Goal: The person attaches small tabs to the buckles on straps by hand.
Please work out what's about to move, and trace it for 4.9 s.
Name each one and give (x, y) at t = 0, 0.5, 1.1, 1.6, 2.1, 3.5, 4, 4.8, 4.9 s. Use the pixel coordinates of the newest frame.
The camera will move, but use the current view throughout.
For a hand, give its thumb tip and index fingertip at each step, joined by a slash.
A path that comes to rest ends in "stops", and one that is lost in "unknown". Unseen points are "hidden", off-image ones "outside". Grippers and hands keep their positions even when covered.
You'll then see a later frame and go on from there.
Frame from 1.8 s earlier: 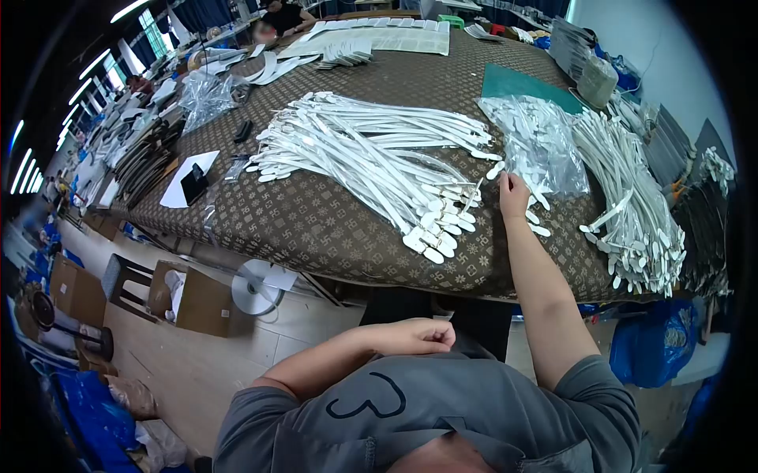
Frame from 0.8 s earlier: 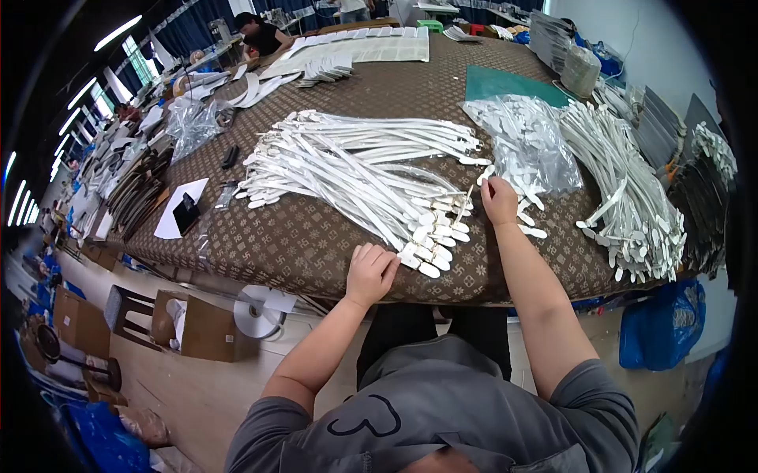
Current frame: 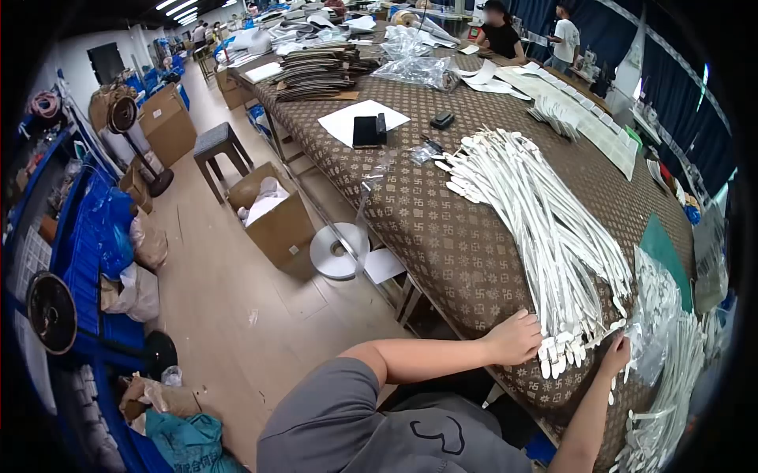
long white strap with buckle: hidden hidden hidden hidden hidden (601, 244) (600, 256) stops
left hand: (538, 345)/(530, 344) (540, 343)/(531, 343) (542, 342)/(533, 344) (542, 340)/(531, 344) (610, 299)/(615, 292) (612, 303)/(622, 293) (611, 305)/(627, 281) (607, 300)/(631, 280) (607, 297)/(629, 284)
right hand: (622, 334)/(618, 339) (623, 334)/(619, 341) (625, 336)/(621, 341) (624, 335)/(621, 341) (625, 308)/(628, 301) (629, 307)/(634, 300) (624, 306)/(621, 303) (628, 306)/(622, 311) (628, 306)/(621, 311)

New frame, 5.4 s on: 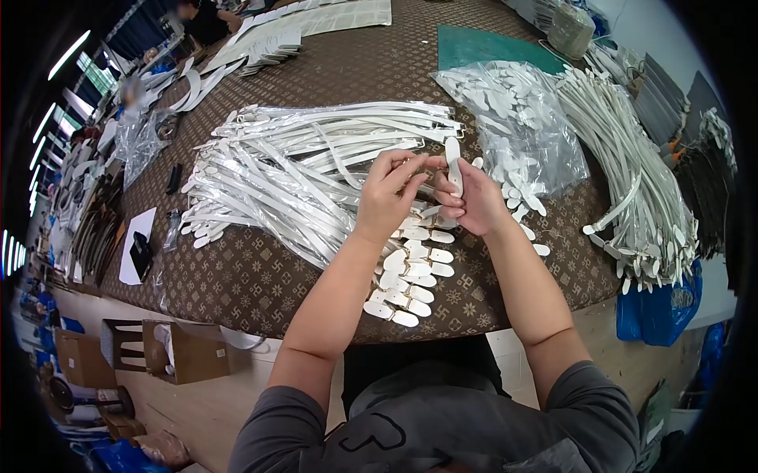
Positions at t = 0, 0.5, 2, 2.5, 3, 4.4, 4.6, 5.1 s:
small white oval tab: (454, 164) (444, 162) (432, 166) (419, 209) (425, 176) stops
long white strap with buckle: (339, 164) (337, 162) (350, 158) (338, 163) (355, 154) (335, 154) stops
left hand: (420, 176)/(426, 154) (393, 157)/(397, 136) (409, 171)/(415, 172) (403, 162)/(410, 162) (407, 168)/(410, 166) (422, 177)/(422, 164) (427, 183)/(427, 170) (426, 186)/(425, 173)
right hand: (458, 160)/(436, 164) (449, 163)/(435, 155) (439, 177)/(434, 165) (427, 210)/(424, 210) (432, 190)/(441, 184) (434, 178)/(433, 171) stops

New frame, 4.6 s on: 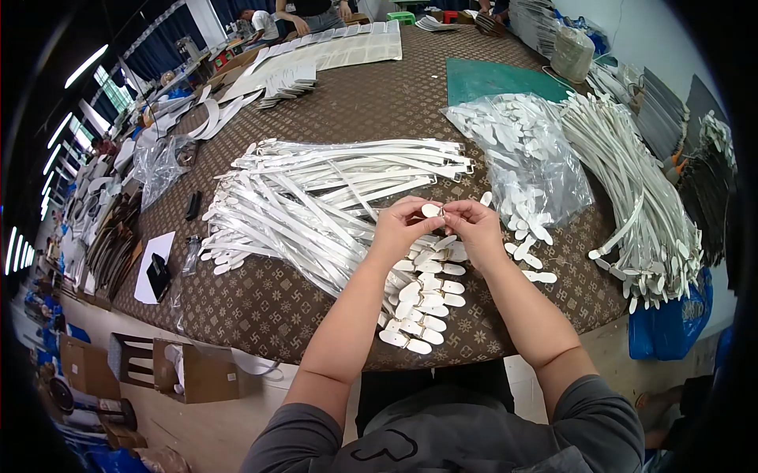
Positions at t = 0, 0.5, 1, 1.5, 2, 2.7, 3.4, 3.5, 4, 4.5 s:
small white oval tab: (434, 210) (435, 211) (433, 208) (431, 212) (459, 235) (467, 251) stops
long white strap with buckle: (354, 194) (351, 195) (351, 193) (354, 195) (348, 207) (371, 210) (395, 215) (395, 215) hidden hidden
small white oval tab: (486, 199) (486, 199) (486, 199) (486, 199) (486, 199) (481, 212) (472, 225) (472, 219) (465, 207) (474, 201)
long white strap with buckle: hidden hidden hidden hidden hidden hidden (360, 180) (361, 180) (357, 207) (344, 200)
left hand: (439, 219)/(439, 207) (438, 222)/(438, 210) (435, 220)/(434, 210) (431, 219)/(431, 213) (397, 194)/(404, 192) (451, 233)/(456, 227) (421, 197)/(414, 188) (423, 195)/(415, 187) (427, 225)/(425, 210) (406, 216)/(403, 200)
right hand: (445, 215)/(444, 208) (445, 215)/(444, 209) (445, 218)/(441, 215) (447, 216)/(445, 211) (457, 223)/(457, 225) (491, 205)/(481, 198) (480, 230)/(479, 222) (475, 217)/(478, 208) (448, 214)/(452, 214) (454, 206)/(455, 210)

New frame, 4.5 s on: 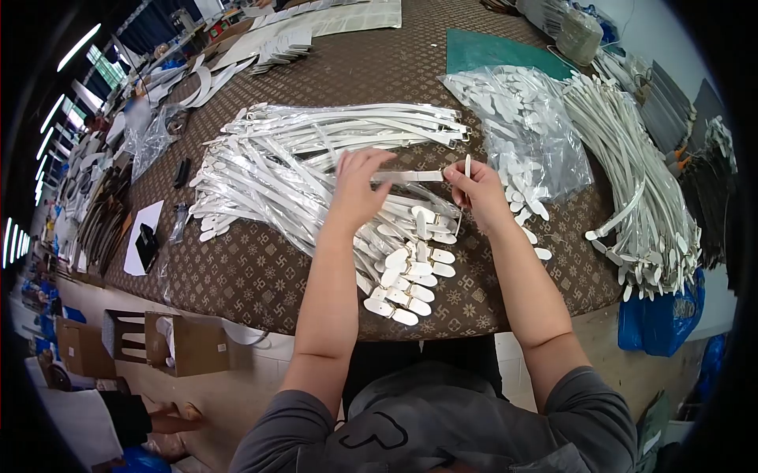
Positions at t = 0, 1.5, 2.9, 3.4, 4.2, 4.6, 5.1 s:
small white oval tab: (468, 167) (447, 179) (425, 174) (423, 177) (424, 178) (422, 178) (411, 181)
long white strap with buckle: (330, 161) (341, 166) (334, 158) (332, 158) (334, 157) (336, 159) (346, 155)
left hand: (396, 179)/(393, 161) (425, 182)/(432, 171) (416, 177)/(422, 163) (419, 183)/(424, 168) (427, 188)/(428, 174) stops
right hand: (447, 171)/(448, 174) (438, 185)/(442, 169) (435, 186)/(431, 171) (435, 185)/(434, 176) (436, 180)/(437, 174) (439, 181)/(438, 175) (434, 183)/(434, 179)

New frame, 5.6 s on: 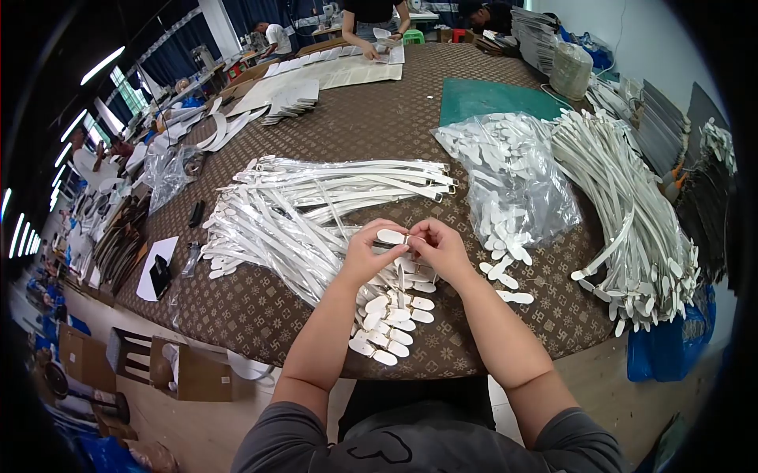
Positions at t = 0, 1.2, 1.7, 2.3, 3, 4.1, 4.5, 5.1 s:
small white oval tab: (396, 238) (415, 269) stops
long white strap with buckle: (332, 209) (357, 245) (357, 245) (357, 245) (357, 245) (357, 245) (357, 245) hidden
bunch of white buckled straps: hidden (335, 199) (342, 201) (345, 212) (342, 206) (360, 204) (355, 204) (353, 207)
left hand: (405, 248)/(404, 235) (379, 202)/(384, 187) (376, 218)/(379, 203) (379, 232)/(399, 206) (380, 229)/(384, 211) (422, 213)/(424, 204) (393, 215)/(395, 205) (413, 206)/(411, 201)
right hand: (411, 240)/(412, 235) (450, 224)/(442, 222) (448, 224)/(442, 222) (435, 234)/(438, 224) (432, 230)/(436, 214) (442, 218)/(448, 203) (441, 222)/(446, 202) (436, 225)/(446, 201)

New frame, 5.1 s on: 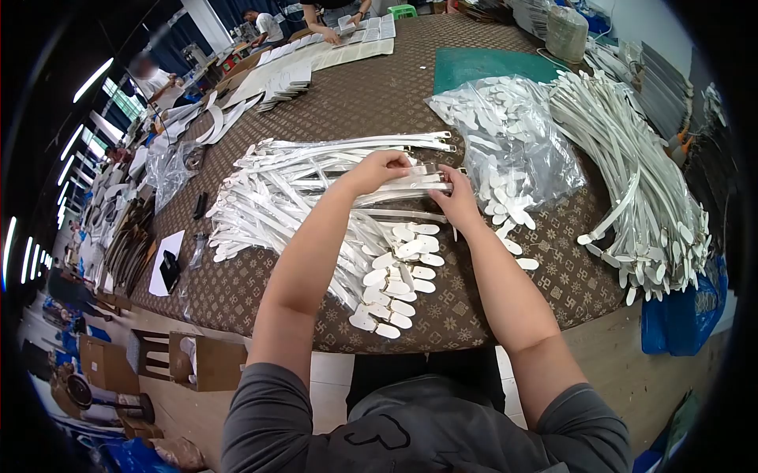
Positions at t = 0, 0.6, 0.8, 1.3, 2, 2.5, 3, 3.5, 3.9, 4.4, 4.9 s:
bunch of white buckled straps: (346, 180) (360, 184) (322, 182) (306, 194) (269, 215) (278, 214) (307, 199) (315, 195) stops
small white oval tab: hidden hidden hidden hidden hidden (513, 189) (431, 189) (420, 189) (412, 194) (417, 190) (394, 186)
left hand: (407, 175)/(405, 170) (425, 183)/(420, 164) (376, 158)/(373, 152) (331, 175)/(355, 172) (358, 188)/(372, 192) (379, 197)/(381, 194) (401, 202)/(401, 198) (386, 187)/(392, 191) (378, 183)/(388, 180) stops
right hand: (433, 192)/(441, 167) (436, 183)/(443, 153) (456, 177)/(457, 165) (443, 215)/(447, 212) (504, 240)/(505, 226) (503, 182)/(503, 178) (407, 191)/(407, 188) (418, 181)/(405, 176) (413, 184)/(400, 183) (421, 184)/(407, 176) (405, 197)/(398, 175)

